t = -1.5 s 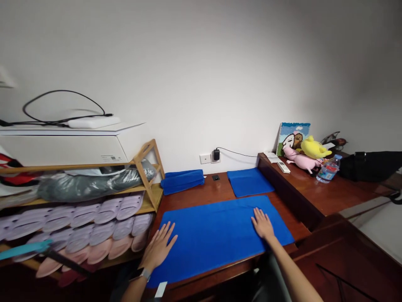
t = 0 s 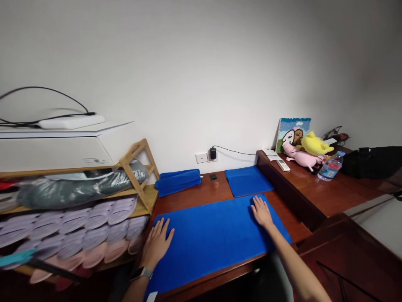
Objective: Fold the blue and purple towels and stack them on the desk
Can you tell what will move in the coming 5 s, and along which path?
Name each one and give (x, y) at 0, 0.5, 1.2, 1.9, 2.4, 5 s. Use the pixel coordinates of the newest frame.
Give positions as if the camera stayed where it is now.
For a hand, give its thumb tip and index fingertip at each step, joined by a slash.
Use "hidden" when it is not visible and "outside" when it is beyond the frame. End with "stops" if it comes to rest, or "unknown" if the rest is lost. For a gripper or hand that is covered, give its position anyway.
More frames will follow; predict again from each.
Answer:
left hand: (173, 231)/(169, 221) (181, 256)/(180, 240) (176, 256)/(176, 240) (171, 253)/(172, 238) (170, 228)/(168, 217) (290, 243)/(292, 237)
right hand: (252, 207)/(253, 199) (216, 241)/(216, 227) (200, 247)/(201, 231) (264, 217)/(267, 210) (231, 210)/(232, 201) (263, 191)/(263, 193)

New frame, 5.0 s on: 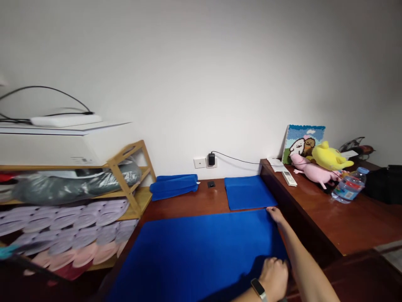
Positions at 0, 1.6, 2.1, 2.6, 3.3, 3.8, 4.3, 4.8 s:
blue towel: (204, 254) (152, 273) (120, 248) (163, 290) (196, 250) (194, 249) (196, 245) (196, 244)
left hand: (292, 281)/(296, 273) outside outside/(18, 263) (119, 220)/(121, 217) (173, 214)/(176, 212) (191, 218)/(195, 211) (194, 217)/(196, 207) (187, 217)/(186, 208)
right hand: (264, 206)/(264, 209) (145, 217)/(148, 218) (195, 195)/(200, 190) (229, 210)/(231, 208) (221, 205)/(221, 207) (200, 216)/(200, 207) (206, 212)/(209, 203) (213, 211)/(216, 203)

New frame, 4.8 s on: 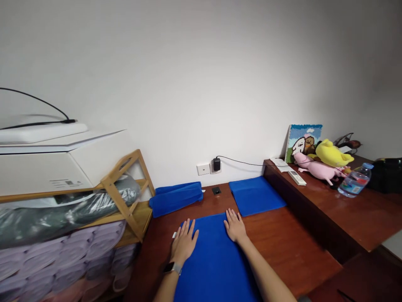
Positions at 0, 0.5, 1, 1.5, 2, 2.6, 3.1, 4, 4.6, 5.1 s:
blue towel: (211, 258) (209, 260) (209, 266) (212, 263) (213, 261) (215, 268) (217, 269) (213, 258) (208, 261) (211, 262)
left hand: (197, 230)/(193, 220) (198, 234)/(196, 222) (202, 249)/(201, 235) (207, 264)/(208, 246) (208, 278)/(208, 257) outside/(205, 278) (213, 293)/(208, 268) (202, 231)/(197, 220) (194, 238)/(192, 226) (202, 239)/(200, 227)
right hand: (225, 219)/(226, 210) (217, 226)/(218, 216) (216, 240)/(216, 227) (217, 259)/(216, 242) (215, 270)/(215, 251) (226, 290)/(225, 266) (226, 288)/(227, 263) (220, 224)/(222, 214) (219, 227)/(220, 216) (218, 232)/(218, 220)

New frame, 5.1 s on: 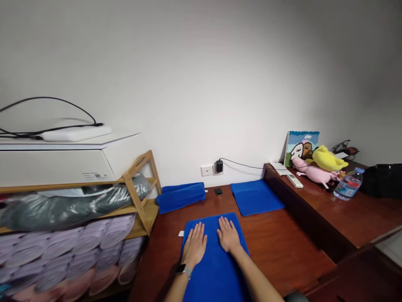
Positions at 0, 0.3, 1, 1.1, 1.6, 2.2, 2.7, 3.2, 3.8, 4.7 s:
left hand: (204, 234)/(203, 223) (206, 237)/(206, 225) (206, 230)/(207, 220) (209, 227)/(209, 217) (205, 229)/(203, 218) (191, 250)/(190, 236) (200, 254)/(199, 238) (193, 248)/(192, 235) (203, 261)/(201, 245) (196, 281)/(193, 260)
right hand: (219, 228)/(219, 218) (222, 230)/(222, 219) (217, 227)/(216, 217) (212, 226)/(211, 216) (224, 221)/(226, 211) (240, 235)/(240, 226) (237, 242)/(234, 232) (228, 235)/(230, 223) (224, 251)/(225, 237) (234, 265)/(236, 246)

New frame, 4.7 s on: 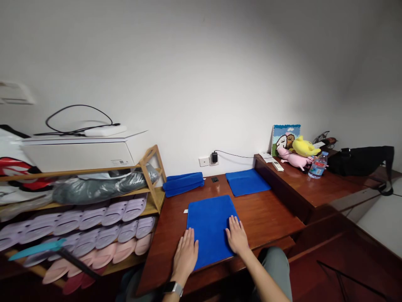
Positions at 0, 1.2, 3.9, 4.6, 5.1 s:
right hand: (226, 228)/(227, 217) (221, 231)/(221, 220) (245, 194)/(245, 189) (213, 206)/(213, 199) (208, 206)/(208, 199)

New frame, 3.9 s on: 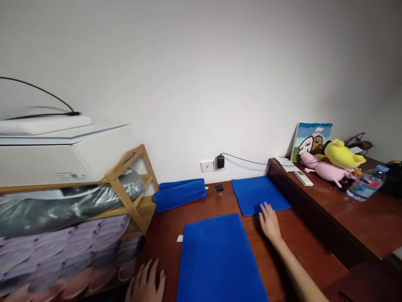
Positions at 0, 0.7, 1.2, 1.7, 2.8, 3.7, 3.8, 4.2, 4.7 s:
blue towel: (217, 258) (213, 261) (213, 265) (216, 266) (215, 270) (221, 270) (225, 264) (263, 226) (251, 194)
right hand: (259, 214)/(259, 205) (217, 230)/(218, 218) (211, 230)/(211, 217) (225, 227)/(226, 215) (237, 254)/(234, 238) (268, 268)/(268, 277) (274, 259)/(274, 266) (293, 192)/(292, 193) (272, 190)/(270, 186)

